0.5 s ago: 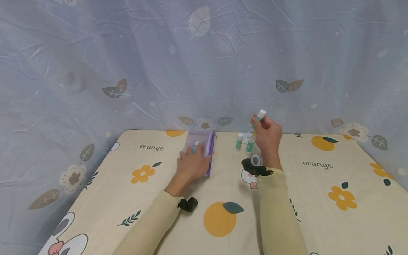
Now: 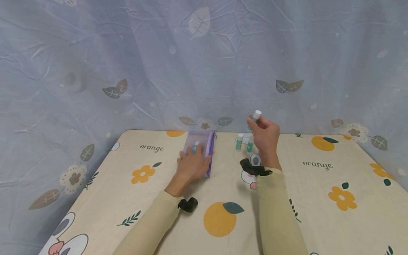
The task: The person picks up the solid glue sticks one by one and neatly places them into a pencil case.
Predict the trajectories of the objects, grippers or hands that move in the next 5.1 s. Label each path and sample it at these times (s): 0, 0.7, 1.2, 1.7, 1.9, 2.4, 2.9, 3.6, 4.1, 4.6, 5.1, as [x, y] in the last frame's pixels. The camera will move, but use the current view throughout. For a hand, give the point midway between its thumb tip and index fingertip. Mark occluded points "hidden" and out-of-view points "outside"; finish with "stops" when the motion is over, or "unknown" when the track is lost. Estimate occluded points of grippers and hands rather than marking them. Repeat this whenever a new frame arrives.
green glue stick with white cap: [254, 120] [246, 122] [240, 122] [233, 123] [230, 123] [225, 125] [222, 126] [218, 131] [217, 136] [216, 141] [216, 143]
right hand: [249, 117] [241, 119] [235, 119] [228, 120] [226, 120] [220, 122] [217, 124] [213, 129] [212, 134] [212, 137] [213, 140]

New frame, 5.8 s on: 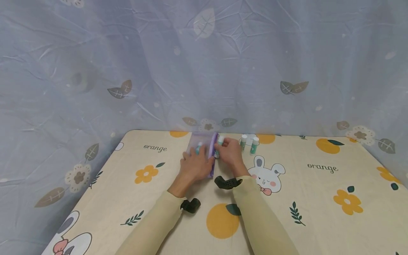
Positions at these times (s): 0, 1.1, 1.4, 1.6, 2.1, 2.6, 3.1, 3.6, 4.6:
green glue stick with white cap: [219, 146] [217, 148] [216, 148] [216, 149] [207, 149] stops
right hand: [215, 143] [213, 146] [213, 148] [213, 148] [213, 146] [211, 150] [212, 147] [217, 138] [217, 125]

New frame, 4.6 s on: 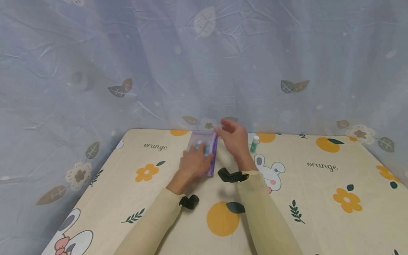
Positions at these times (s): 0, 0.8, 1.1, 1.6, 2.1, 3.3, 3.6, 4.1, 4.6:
right hand: [218, 124] [227, 119] [232, 118] [239, 116] [249, 116] [260, 119] [259, 119] [258, 122] [257, 128]

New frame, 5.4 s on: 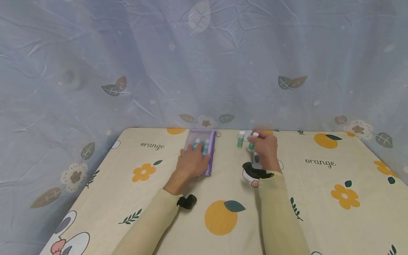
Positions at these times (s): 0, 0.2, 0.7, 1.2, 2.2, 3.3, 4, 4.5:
green glue stick with white cap: [252, 141] [253, 141] [252, 141] [252, 141] [254, 135] [258, 125] [257, 124] [253, 123]
right hand: [250, 135] [249, 137] [249, 138] [249, 137] [251, 130] [255, 118] [254, 117] [249, 118]

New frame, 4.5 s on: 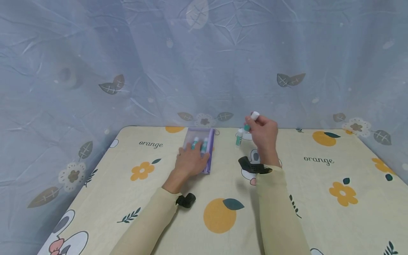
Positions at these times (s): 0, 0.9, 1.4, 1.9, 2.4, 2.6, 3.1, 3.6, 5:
green glue stick with white cap: [251, 121] [237, 123] [230, 124] [224, 126] [220, 127] [219, 128] [217, 133] [216, 140] [213, 145]
right hand: [248, 115] [233, 118] [226, 119] [219, 122] [216, 123] [214, 124] [212, 129] [213, 136] [209, 144]

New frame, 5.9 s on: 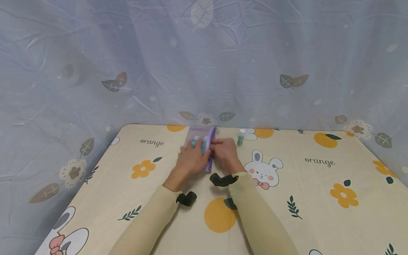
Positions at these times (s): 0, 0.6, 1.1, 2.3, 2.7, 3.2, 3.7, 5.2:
right hand: [209, 143] [210, 145] [210, 146] [215, 132] [215, 126] [219, 120] [222, 117] [245, 118]

